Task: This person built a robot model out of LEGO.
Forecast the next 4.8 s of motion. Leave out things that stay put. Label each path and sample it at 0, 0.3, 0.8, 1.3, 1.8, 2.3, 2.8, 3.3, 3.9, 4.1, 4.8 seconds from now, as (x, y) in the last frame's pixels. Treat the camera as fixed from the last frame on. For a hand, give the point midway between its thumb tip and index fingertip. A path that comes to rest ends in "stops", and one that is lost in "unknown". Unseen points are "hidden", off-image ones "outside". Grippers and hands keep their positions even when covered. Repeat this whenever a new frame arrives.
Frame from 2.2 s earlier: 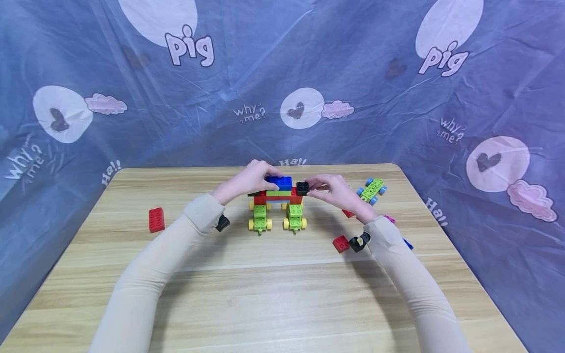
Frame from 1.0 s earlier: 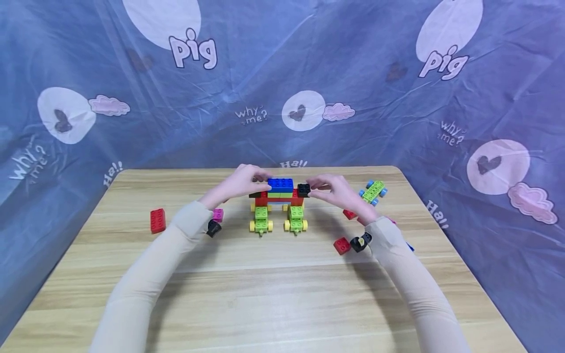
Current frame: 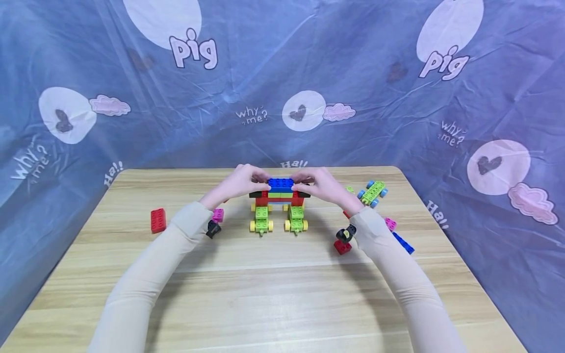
blue rectangular brick: (403, 243) (403, 243) (403, 243) (403, 243) (403, 243) (403, 243) (403, 243) (403, 243) (401, 245) (401, 244) (397, 223)
right hand: (296, 184) (296, 185) (295, 185) (296, 185) (296, 185) (309, 180) (352, 188) (392, 211) (403, 240) (403, 244) (398, 223)

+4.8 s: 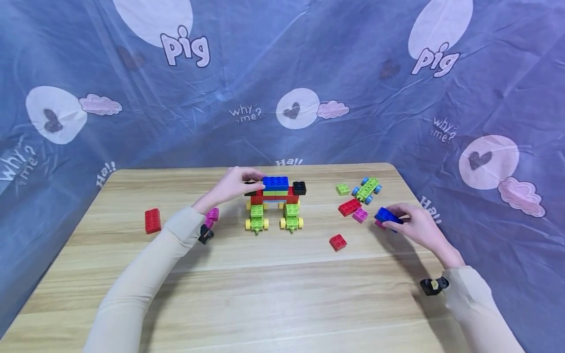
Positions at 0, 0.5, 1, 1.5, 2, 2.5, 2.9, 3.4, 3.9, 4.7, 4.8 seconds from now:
blue rectangular brick: (389, 219) (371, 202) (353, 189) (334, 177) (318, 172) (303, 171) (291, 172) (280, 174) (275, 176) stops
right hand: (392, 220) (376, 202) (358, 189) (339, 177) (322, 171) (305, 171) (292, 172) (281, 174) (277, 176) stops

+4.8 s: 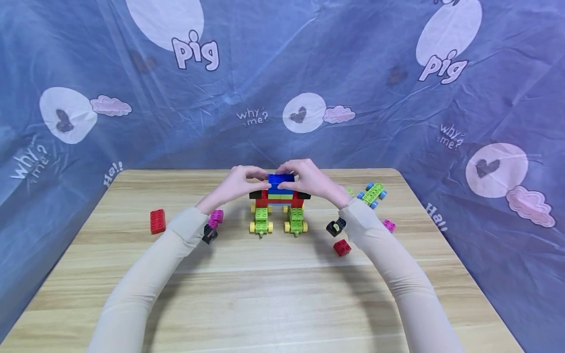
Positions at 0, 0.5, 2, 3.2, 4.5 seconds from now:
right hand: (282, 181) (293, 180) stops

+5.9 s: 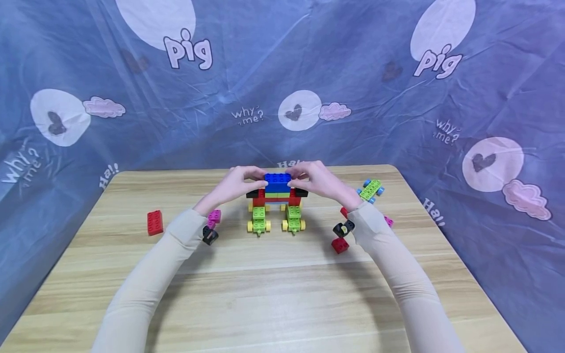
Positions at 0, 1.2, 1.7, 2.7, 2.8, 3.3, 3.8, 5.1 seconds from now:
red rectangular brick: (154, 223) (154, 223) (154, 223) (154, 224) (155, 224) (170, 207) (167, 210) (195, 183)
left hand: (272, 180) (251, 172) (204, 173) (159, 213) (160, 215) (177, 203) (164, 215) (193, 185)

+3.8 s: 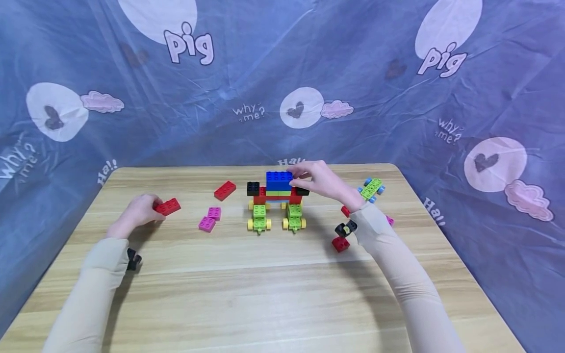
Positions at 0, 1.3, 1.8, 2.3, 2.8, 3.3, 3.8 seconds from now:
red rectangular brick: (167, 208) (196, 181) (215, 174) (231, 168) (247, 167) (261, 168) (266, 170)
left hand: (164, 212) (193, 183) (212, 173) (228, 168) (244, 166) (259, 168) (264, 169)

